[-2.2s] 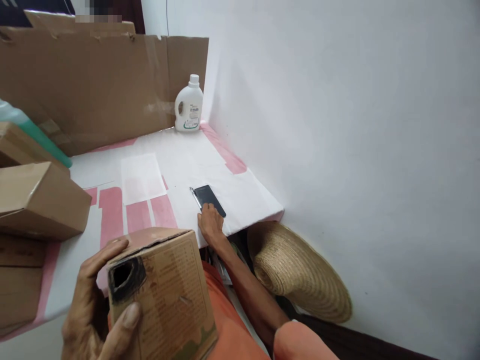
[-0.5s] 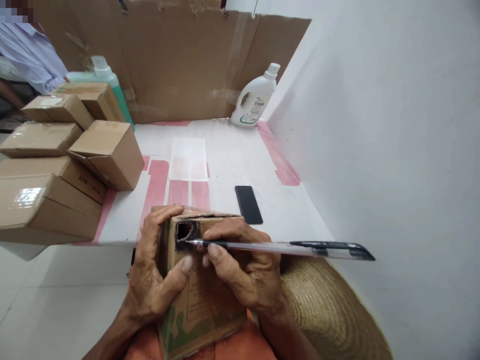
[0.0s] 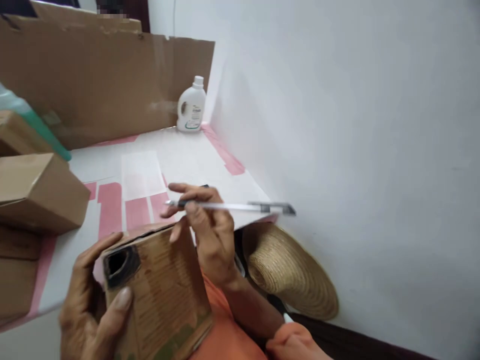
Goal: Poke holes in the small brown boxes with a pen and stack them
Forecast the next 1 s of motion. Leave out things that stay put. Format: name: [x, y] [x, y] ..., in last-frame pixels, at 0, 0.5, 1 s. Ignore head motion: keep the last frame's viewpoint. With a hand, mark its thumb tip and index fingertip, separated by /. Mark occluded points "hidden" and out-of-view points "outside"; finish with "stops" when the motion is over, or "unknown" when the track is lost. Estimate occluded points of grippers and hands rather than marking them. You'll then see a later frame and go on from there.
black and clear pen: [231, 207] [188, 204] [185, 210]
black smartphone: [205, 187] [205, 187] [211, 202]
brown box with green print: [159, 298] [151, 285] [157, 290]
left hand: [131, 270]/[115, 238] [121, 272]/[105, 236] [130, 269]/[114, 237]
right hand: [190, 195]/[184, 195] [180, 216]/[184, 213] [203, 212]/[217, 202]

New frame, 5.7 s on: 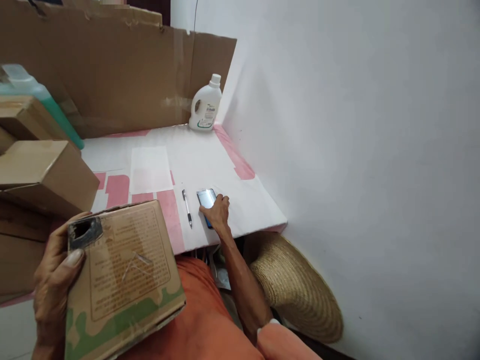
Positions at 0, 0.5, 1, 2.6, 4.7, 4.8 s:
brown box with green print: [124, 280] [135, 232] [142, 201] hidden [218, 119] [218, 119]
small taped brown box: [49, 180] [49, 180] [49, 180] hidden [129, 194] [128, 195]
right hand: [203, 207]/[213, 198] [194, 224]/[202, 202] [164, 208]/[159, 194] unknown

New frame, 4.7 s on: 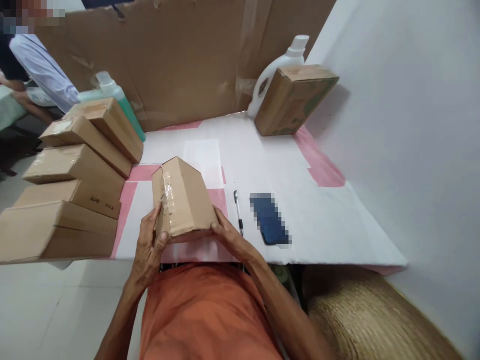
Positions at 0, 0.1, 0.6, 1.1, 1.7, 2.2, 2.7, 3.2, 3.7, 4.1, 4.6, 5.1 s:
black and clear pen: [239, 212] [239, 212] [239, 212] [239, 212] [239, 212] [235, 208] [288, 320] outside outside hidden [234, 220] [235, 233]
small taped brown box: [184, 200] [184, 203] [177, 251] [196, 319] [255, 346] [214, 350] [181, 332] [174, 333] [175, 338] [181, 338] [207, 351] outside
left hand: [164, 230]/[159, 203] [168, 237]/[158, 204] [140, 240]/[151, 233] [183, 246]/[183, 229] [193, 274]/[183, 258] [194, 281]/[187, 259] [208, 308]/[194, 254] [200, 293]/[193, 254] [201, 295]/[193, 255] [209, 307]/[195, 253] [198, 299]/[189, 250] [201, 296]/[190, 252]
right hand: [210, 218]/[202, 204] [211, 229]/[206, 204] [226, 231]/[209, 232] [211, 270]/[215, 262] [215, 273]/[202, 244] [238, 226]/[238, 225] [217, 305]/[215, 298] [200, 300]/[191, 300] [200, 304]/[200, 318] [244, 282]/[241, 291] [230, 230]/[232, 225] [259, 229]/[276, 221]

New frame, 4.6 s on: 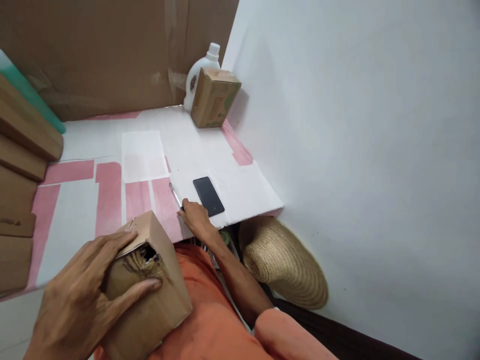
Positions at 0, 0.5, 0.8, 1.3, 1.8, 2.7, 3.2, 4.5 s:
black smartphone: [209, 196] [207, 196] [203, 201] [195, 261] [148, 329] [166, 295] [208, 223] [210, 199]
small taped brown box: [145, 288] [145, 290] [146, 287] [138, 302] [139, 243] [123, 298] [143, 292] [140, 230]
left hand: [150, 275]/[135, 235] [152, 270]/[136, 236] [154, 271]/[138, 237] [151, 269]/[137, 240] [133, 261]/[144, 256] [123, 260]/[146, 232] [152, 271]/[135, 234] [109, 242]/[110, 234]
right hand: [179, 213]/[181, 209] [203, 206]/[214, 197] [202, 202]/[202, 201] [228, 257]/[173, 261] [165, 277]/[115, 332] [186, 256]/[169, 288] [221, 201]/[184, 219] [156, 256]/[152, 237]

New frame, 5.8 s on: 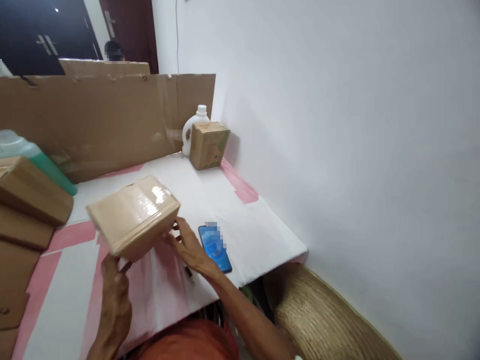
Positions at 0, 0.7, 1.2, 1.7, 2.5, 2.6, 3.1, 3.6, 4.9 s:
black and clear pen: [187, 270] [187, 270] [187, 270] [187, 270] [187, 270] [187, 270] [187, 270] [187, 270] [178, 253]
small taped brown box: [135, 217] [222, 156] [219, 161] stops
small plain brown box: [7, 343] [7, 343] [7, 343] [7, 343] [109, 270] [117, 262] [120, 265] [129, 317] outside
left hand: [123, 269]/[125, 242] [217, 167]/[212, 163] [204, 207]/[193, 198] unknown
right hand: [161, 233]/[165, 218] [229, 163]/[229, 162] [208, 189]/[214, 188] [46, 350]/[35, 348] [143, 260]/[135, 264] [157, 251]/[144, 254] [163, 251]/[153, 235] [148, 327]/[159, 326] [174, 269]/[178, 265]

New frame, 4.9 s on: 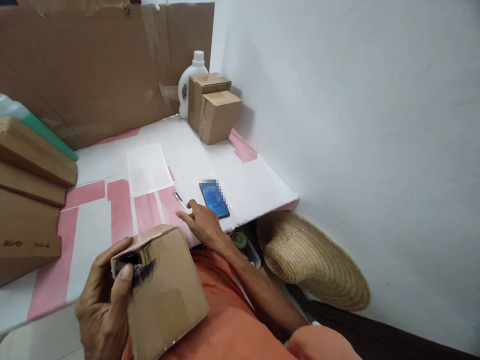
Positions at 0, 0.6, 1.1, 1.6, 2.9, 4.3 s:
black and clear pen: [182, 204] [210, 217] [195, 246] [206, 230] [187, 205] [187, 205]
black smartphone: [215, 199] [215, 199] [215, 199] [215, 199] [215, 199] [147, 317]
small plain brown box: [161, 292] [167, 285] [169, 285] [172, 286] [158, 289] hidden
left hand: [129, 259]/[127, 245] [150, 272]/[128, 235] unknown
right hand: [180, 214]/[184, 212] [184, 221]/[181, 221] [158, 265]/[155, 266] [172, 241]/[175, 251] [193, 206]/[199, 198] [178, 252]/[128, 302]

